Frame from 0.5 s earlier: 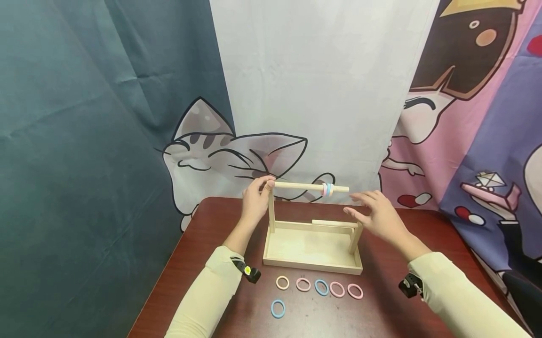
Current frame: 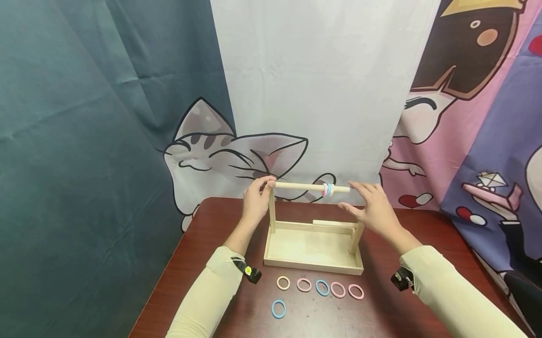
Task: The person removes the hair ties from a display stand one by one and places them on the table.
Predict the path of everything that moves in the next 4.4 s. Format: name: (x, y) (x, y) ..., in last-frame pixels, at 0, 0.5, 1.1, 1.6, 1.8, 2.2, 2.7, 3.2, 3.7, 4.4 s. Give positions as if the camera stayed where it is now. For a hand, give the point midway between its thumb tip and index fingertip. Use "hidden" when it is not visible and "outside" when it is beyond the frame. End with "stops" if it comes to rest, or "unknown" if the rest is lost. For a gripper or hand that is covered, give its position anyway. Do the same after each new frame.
cream hair tie: (333, 190) (333, 190) (332, 189) (335, 189) (338, 189) (344, 189) (352, 191) (355, 197) (353, 208) (342, 227)
right hand: (345, 195) (332, 192) (331, 191) (334, 191) (337, 191) (344, 191) (351, 191) (355, 198) (351, 211) (339, 230)

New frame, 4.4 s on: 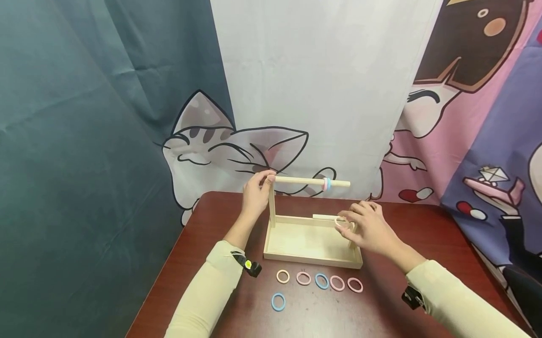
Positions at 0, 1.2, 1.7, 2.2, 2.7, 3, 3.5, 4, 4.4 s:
cream hair tie: (342, 223) (320, 253) (310, 274) (304, 292) (299, 299) (298, 302) stops
right hand: (339, 225) (317, 258) (307, 277) (300, 296) (296, 306) (294, 309) (292, 307) (299, 295) (308, 273)

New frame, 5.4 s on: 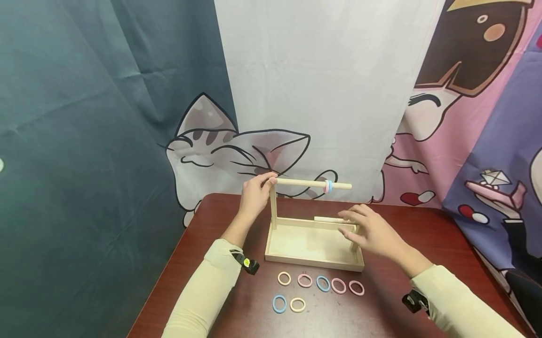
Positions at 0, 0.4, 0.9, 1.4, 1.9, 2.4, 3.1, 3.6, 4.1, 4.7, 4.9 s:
blue hair tie: (330, 186) (330, 186) (330, 186) (330, 186) (330, 186) (331, 186) (342, 187) (350, 187) (357, 189) (357, 197) (356, 202)
right hand: (340, 224) (349, 213) (350, 195) (339, 190) (328, 190) (330, 188) (340, 188) (348, 189) (355, 191) (355, 200) (355, 203)

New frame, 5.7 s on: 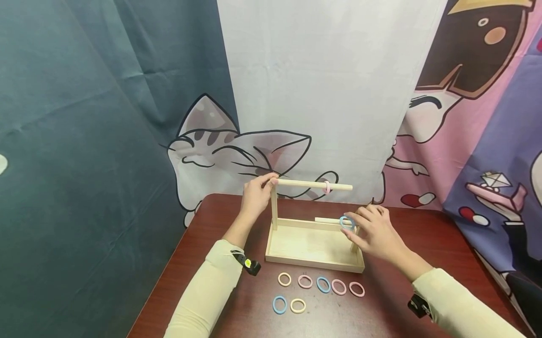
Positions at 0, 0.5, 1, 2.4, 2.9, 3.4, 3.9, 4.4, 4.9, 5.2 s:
blue hair tie: (347, 223) (339, 239) (327, 264) (319, 307) (318, 310) stops
right hand: (345, 225) (335, 243) (326, 269) (315, 314) (313, 317) (312, 317) (314, 305) (320, 278) (327, 245) (330, 230)

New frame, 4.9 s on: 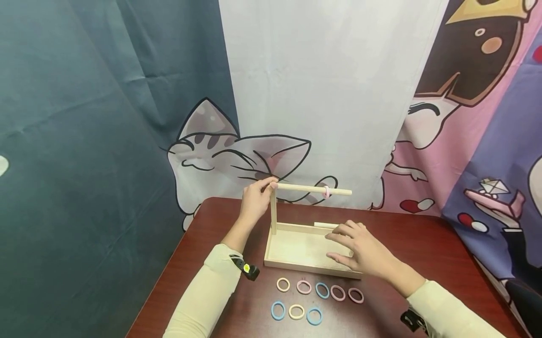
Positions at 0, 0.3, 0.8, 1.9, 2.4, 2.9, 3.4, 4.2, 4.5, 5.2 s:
pink hair tie: (328, 192) (328, 192) (328, 192) (327, 192) (327, 193) (332, 194) (345, 194) (361, 202) (362, 211) (349, 240)
right hand: (326, 249) (329, 235) (335, 214) (325, 195) (323, 194) (329, 195) (342, 194) (360, 203) (360, 212) (345, 240)

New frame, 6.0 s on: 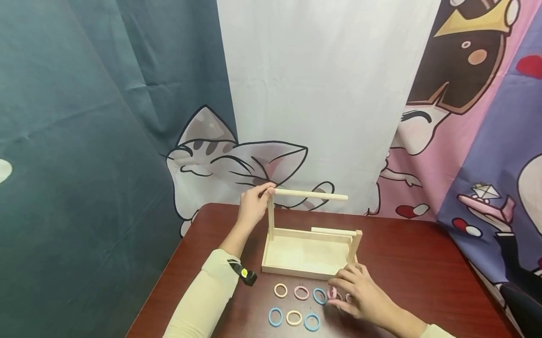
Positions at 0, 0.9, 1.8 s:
pink hair tie: (333, 294) (336, 322) (335, 328)
right hand: (326, 297) (332, 329) (329, 332)

